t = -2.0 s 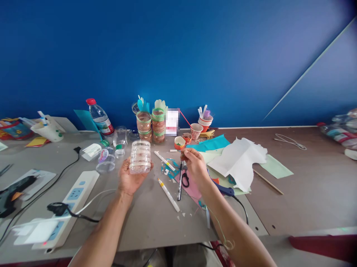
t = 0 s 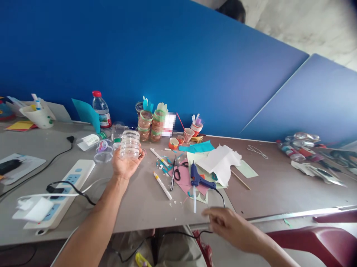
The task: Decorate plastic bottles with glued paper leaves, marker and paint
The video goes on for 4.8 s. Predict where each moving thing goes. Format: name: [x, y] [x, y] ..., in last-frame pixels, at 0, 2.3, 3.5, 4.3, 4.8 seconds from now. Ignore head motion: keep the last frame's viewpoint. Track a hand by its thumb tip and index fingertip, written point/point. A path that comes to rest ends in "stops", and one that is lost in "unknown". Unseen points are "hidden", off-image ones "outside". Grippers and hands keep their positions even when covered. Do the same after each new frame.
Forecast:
clear ribbed cut plastic bottle: [130, 145] [146, 148] [161, 152] [154, 157] [153, 156]
left hand: [122, 144]/[133, 142] [138, 148]/[144, 147] [134, 144]/[149, 147] [139, 147]/[142, 148] [139, 147]/[139, 152]

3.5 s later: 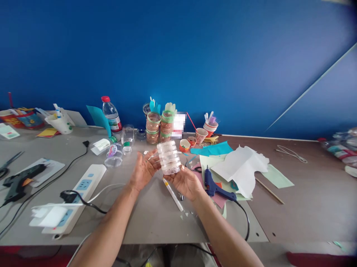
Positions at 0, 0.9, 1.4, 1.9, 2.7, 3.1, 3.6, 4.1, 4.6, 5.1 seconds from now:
clear ribbed cut plastic bottle: [168, 157] [161, 164] [160, 162] [149, 164] [155, 172] [153, 171] [151, 169] [152, 171] [156, 177] [153, 172]
white marker with yellow band: [168, 163] [168, 163] [168, 163] [168, 163] [168, 163] [166, 158] [170, 149] [175, 154] [180, 152] [171, 157]
left hand: [141, 150]/[156, 151] [146, 153]/[149, 153] [146, 153]/[146, 157] [138, 150]/[140, 155] [151, 154]/[149, 162] [149, 153]/[148, 162] [145, 151]/[144, 160] [149, 153]/[148, 161] [156, 156]/[152, 165] [148, 153]/[146, 160]
right hand: [180, 166]/[173, 165] [174, 169]/[167, 169] [175, 163]/[170, 167] [176, 169]/[171, 169] [189, 162]/[184, 164] [175, 162]/[174, 163] [175, 159]/[174, 159] [181, 168]/[177, 162] [182, 169]/[180, 161] [178, 170]/[174, 163]

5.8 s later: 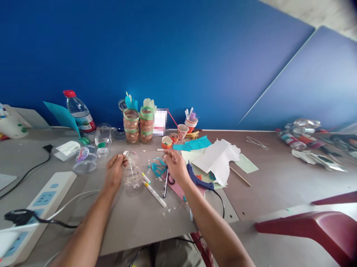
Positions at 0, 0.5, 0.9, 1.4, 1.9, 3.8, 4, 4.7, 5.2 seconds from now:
red paintbrush: [173, 119] [173, 119] [173, 119] [172, 117] [180, 112] [203, 115] [205, 113] [202, 139] [192, 141]
right hand: [165, 155]/[162, 153] [180, 148]/[177, 146] [178, 125]/[178, 121] [177, 121]/[177, 118] [176, 120]/[179, 118] [194, 118]/[192, 121] [195, 116]/[193, 120] [186, 134]/[186, 137] [181, 139]/[179, 141]

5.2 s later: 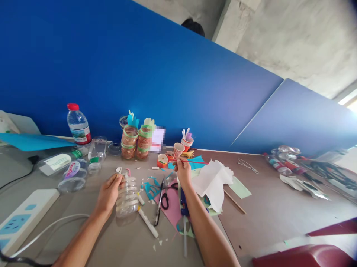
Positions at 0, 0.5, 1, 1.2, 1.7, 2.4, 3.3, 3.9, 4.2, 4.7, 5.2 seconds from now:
red paintbrush: [189, 162] [185, 162] [181, 163] [183, 161] [183, 162] [182, 162] [179, 167] [171, 174] [169, 174] [169, 174] [172, 173]
right hand: [178, 159]/[176, 160] [174, 160]/[172, 161] [173, 161]/[170, 163] [174, 161]/[171, 162] [174, 160]/[171, 162] [173, 161]/[171, 163] [174, 162]/[172, 168] [168, 170]/[166, 174] [167, 171]/[164, 175] [168, 170]/[166, 174] [170, 169]/[168, 174]

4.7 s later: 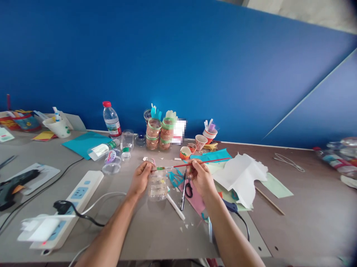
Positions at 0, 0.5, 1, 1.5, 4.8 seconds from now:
clear ribbed cut plastic bottle: [157, 185] [156, 183] [151, 183] [145, 181] hidden
left hand: [151, 163]/[152, 170] [150, 162]/[150, 169] [146, 161]/[145, 167] [143, 155]/[144, 168] unknown
right hand: [192, 160]/[189, 164] [194, 159]/[191, 163] [193, 159]/[192, 165] [192, 160]/[190, 164] [188, 164]/[183, 168]

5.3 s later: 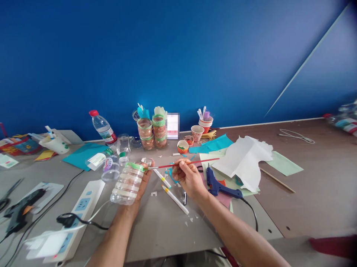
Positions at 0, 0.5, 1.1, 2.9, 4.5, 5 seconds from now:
clear ribbed cut plastic bottle: [128, 184] [147, 181] [155, 183] [152, 178] hidden hidden
red paintbrush: [185, 163] [191, 160] [193, 161] [168, 189] [201, 171] [195, 174]
left hand: [134, 162]/[133, 168] [142, 162]/[143, 168] [148, 164]/[150, 174] [130, 168]/[141, 172] unknown
right hand: [180, 161]/[177, 164] [188, 156]/[185, 160] [182, 160]/[179, 166] [154, 194]/[161, 170] [190, 162]/[182, 166] [180, 166]/[175, 172]

